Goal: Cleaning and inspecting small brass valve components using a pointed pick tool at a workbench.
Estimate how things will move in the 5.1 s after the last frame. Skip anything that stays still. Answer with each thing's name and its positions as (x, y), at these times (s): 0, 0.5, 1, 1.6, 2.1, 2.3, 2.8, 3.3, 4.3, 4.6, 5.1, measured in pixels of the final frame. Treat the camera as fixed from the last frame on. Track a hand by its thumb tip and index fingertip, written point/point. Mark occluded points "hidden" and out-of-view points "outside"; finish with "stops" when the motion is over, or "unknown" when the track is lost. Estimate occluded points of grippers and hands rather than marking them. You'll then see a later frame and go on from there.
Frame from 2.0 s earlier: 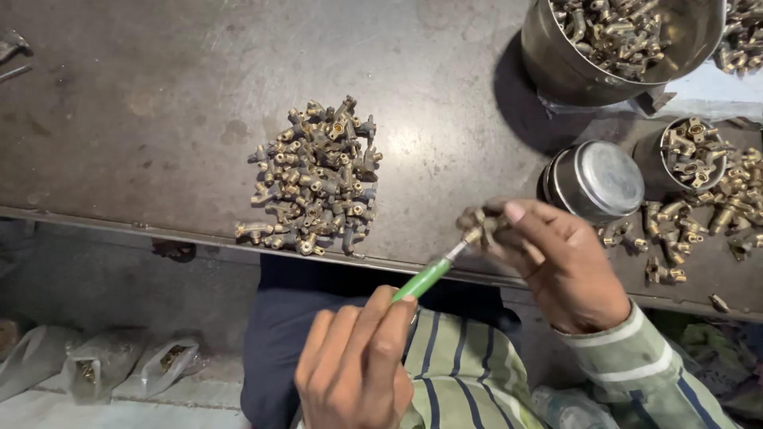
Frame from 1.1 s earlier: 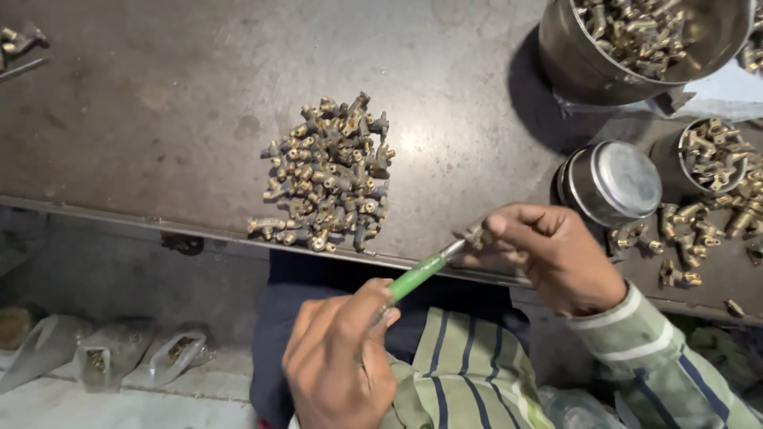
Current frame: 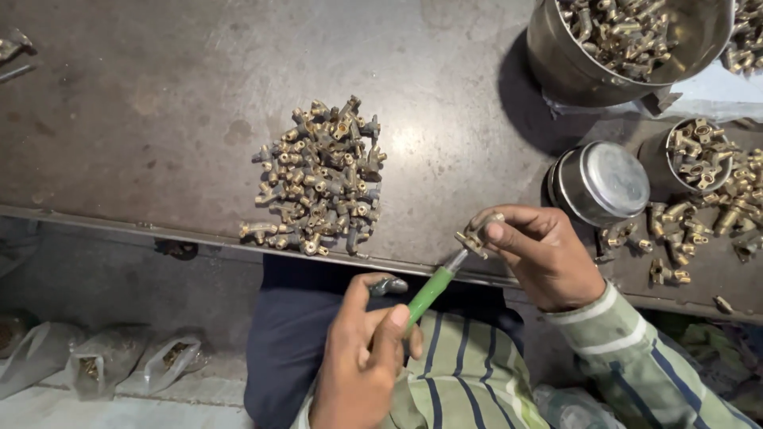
green-handled pick tool: (427, 297) (412, 302) (412, 308) (408, 305) (397, 313) (403, 323) (428, 272) (432, 284) (419, 277) (388, 332) (409, 324)
small brass valve: (479, 236) (481, 236) (476, 254) (479, 250) (473, 268) (476, 283) (500, 253) hidden hidden hidden hidden
small brass valve: (374, 161) (374, 161) (374, 161) (374, 161) (374, 161) (374, 161) (374, 161) (374, 161) (459, 229) (453, 274) (445, 275)
left hand: (403, 310)/(397, 285) (407, 311)/(383, 272) (391, 320)/(380, 275) (391, 316)/(371, 272) (378, 328)/(358, 286) (386, 335)/(363, 275) (409, 283)/(388, 209) (425, 305)/(403, 250) (406, 310)/(401, 268) (382, 344)/(355, 306) (387, 333)/(372, 298)
right hand: (493, 231)/(476, 227) (502, 235)/(478, 218) (502, 248)/(484, 240) (523, 252)/(471, 239) (494, 272)/(475, 254) (501, 286)/(481, 272) (530, 228)/(509, 224) (485, 233)/(474, 220) (478, 236)/(473, 219) (513, 227)/(485, 213) (460, 275)/(445, 251)

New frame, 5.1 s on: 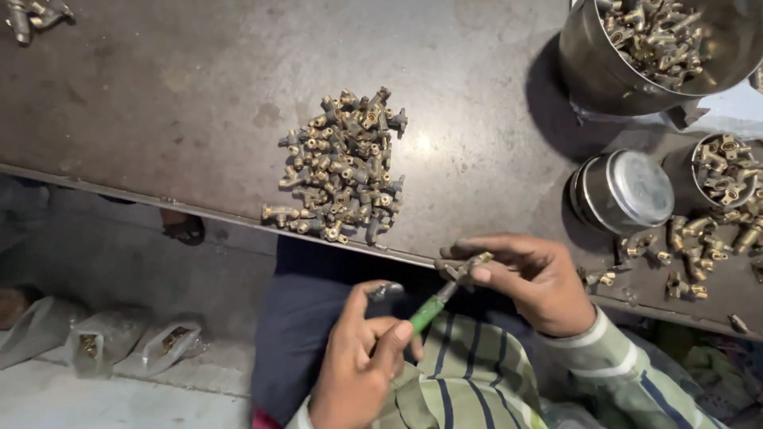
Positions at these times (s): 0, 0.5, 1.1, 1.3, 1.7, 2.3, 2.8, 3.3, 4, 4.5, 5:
green-handled pick tool: (422, 317) (423, 325) (428, 290) (445, 294) (442, 294) (432, 293) (446, 305) (541, 347) (538, 348) (455, 261) (434, 267)
small brass valve: (466, 269) (500, 249) (477, 302) (475, 315) (465, 329) (463, 324) (483, 306) (556, 307) (554, 304) (515, 248) (517, 207)
left hand: (400, 325)/(387, 289) (405, 331)/(393, 286) (444, 308)/(388, 252) (458, 305)/(414, 250) (456, 307)/(420, 261) (449, 306)/(412, 264) (440, 300)/(441, 274) (426, 312)/(438, 246) (393, 284)/(462, 253) (466, 319)/(409, 246) (399, 287)/(381, 263)
right hand: (479, 271)/(464, 247) (519, 253)/(501, 226) (492, 270)/(452, 280) (484, 289)/(449, 300) (470, 306)/(440, 324) (478, 308)/(443, 305) (466, 279)/(444, 276) (507, 303)/(484, 275) (510, 299)/(480, 281) (477, 231)/(456, 233) (551, 196)/(524, 192)

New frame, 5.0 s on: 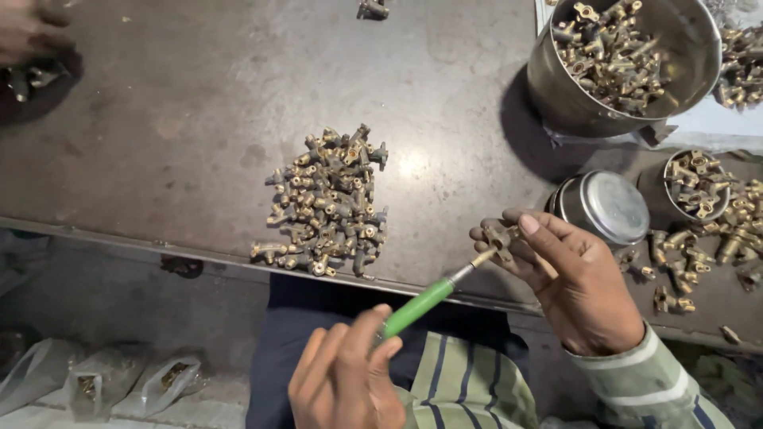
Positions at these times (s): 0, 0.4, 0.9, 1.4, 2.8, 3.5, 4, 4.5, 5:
green-handled pick tool: (420, 305) (415, 315) (413, 328) (393, 311) (425, 329) (412, 326) (422, 324) (404, 322) (396, 331)
small brass valve: (501, 238) (495, 259) (479, 282) (468, 252) (484, 264) (476, 277) (499, 262) (466, 276) (472, 285)
left hand: (386, 328)/(367, 304) (387, 336)/(377, 301) (385, 345)/(374, 311) (361, 326)/(353, 293) (407, 340)/(397, 303) (385, 353)/(392, 326) (404, 337)/(376, 322) (356, 350)/(362, 326) (380, 347)/(353, 316)
right hand: (534, 225)/(508, 222) (516, 263)/(483, 229) (522, 276)/(504, 258) (511, 266)/(481, 237) (509, 256)/(495, 248) (490, 270)/(479, 264) (528, 260)/(515, 239) (499, 264)/(487, 269) (491, 289)/(467, 257)

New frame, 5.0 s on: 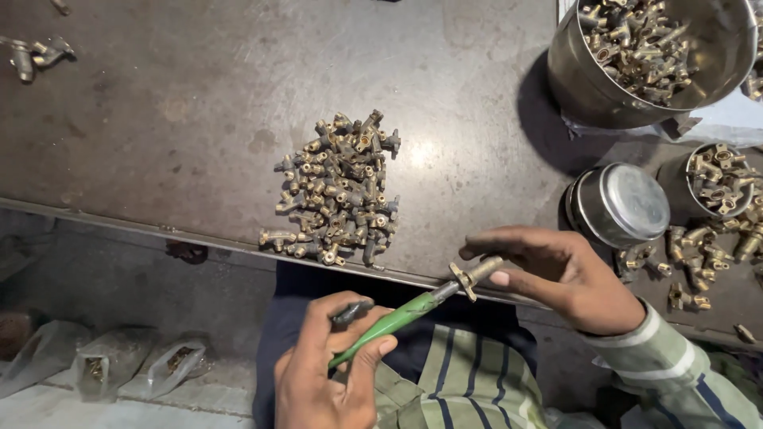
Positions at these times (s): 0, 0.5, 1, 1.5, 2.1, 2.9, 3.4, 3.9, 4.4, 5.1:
green-handled pick tool: (397, 319) (537, 225) (347, 298) (333, 298) (410, 304) (393, 329) (407, 346) (510, 353) (520, 379) (524, 371)
small brass valve: (390, 142) (390, 142) (390, 142) (400, 164) (459, 245) (437, 282) (529, 253) (528, 317) (534, 340) (553, 329)
left hand: (381, 335)/(354, 302) (505, 260)/(507, 199) (341, 315)/(304, 276) (327, 318)/(292, 288) (396, 330)/(392, 296) (387, 336)/(367, 302) (391, 354)/(371, 311) (423, 358)/(394, 280) (425, 333)/(430, 263) (410, 328)/(438, 268)
right hand: (496, 279)/(471, 245) (508, 267)/(493, 253) (441, 189)/(438, 176) (423, 171)/(423, 160) (472, 269)/(472, 254) (452, 280)/(442, 250) (545, 234)/(522, 226) (497, 307)/(473, 293) (488, 337)/(462, 311) (499, 324)/(463, 306)

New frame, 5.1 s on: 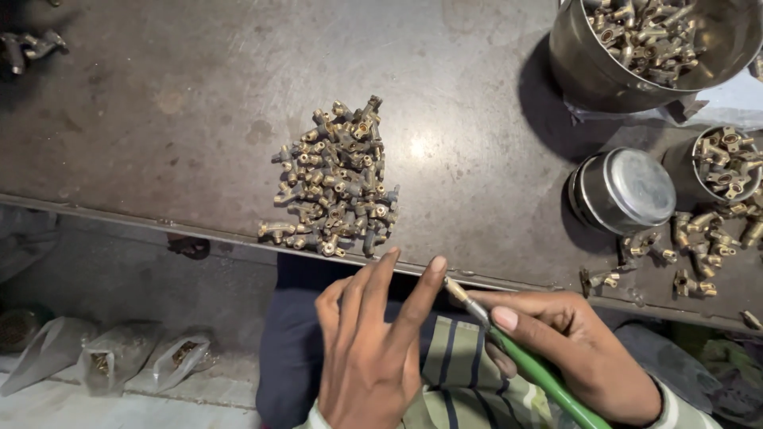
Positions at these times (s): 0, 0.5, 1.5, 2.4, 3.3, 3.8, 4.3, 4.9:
green-handled pick tool: (528, 363) (535, 358) (507, 332) (422, 305) (414, 304) (430, 311) stops
small brass valve: (558, 322) hidden hidden (502, 250) (493, 251) (493, 254) (494, 248) (502, 258)
left hand: (411, 322)/(438, 261) (414, 330)/(431, 268) (445, 341)/(429, 267) (384, 311)/(376, 272) (383, 323)/(382, 284) (396, 328)/(383, 290) (409, 327)/(399, 289) (412, 319)/(395, 286)
right hand: (503, 317)/(465, 299) (512, 306)/(468, 291) (494, 279)/(454, 261) (517, 245)/(488, 214) (503, 247)/(481, 238) (507, 261)/(494, 242) (514, 246)/(500, 236) (557, 248)/(508, 229)

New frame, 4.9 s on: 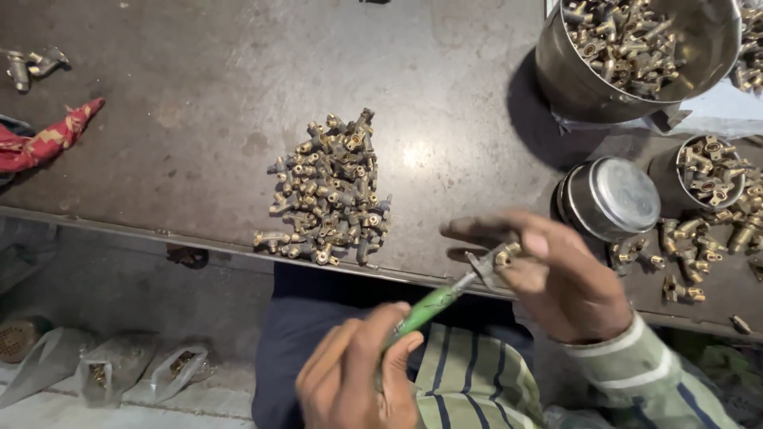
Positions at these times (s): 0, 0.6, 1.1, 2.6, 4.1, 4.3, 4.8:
green-handled pick tool: (421, 313) (426, 329) (423, 307) (239, 273) (382, 324) (356, 328) (407, 331)
small brass valve: (492, 262) (540, 220) (489, 256) hidden hidden hidden hidden
small brass valve: hidden hidden hidden hidden (432, 263) (401, 280) (460, 270)
left hand: (406, 323)/(389, 290) (399, 334)/(385, 275) (405, 328)/(395, 287) (233, 298)/(186, 287) (371, 343)/(349, 299) (350, 341)/(331, 319) (398, 340)/(370, 295)
right hand: (546, 252)/(498, 233) (577, 214)/(556, 196) (508, 258)/(488, 239) (514, 156)/(476, 177) (449, 294)/(450, 270) (478, 256)/(464, 239) (479, 254)/(460, 244)

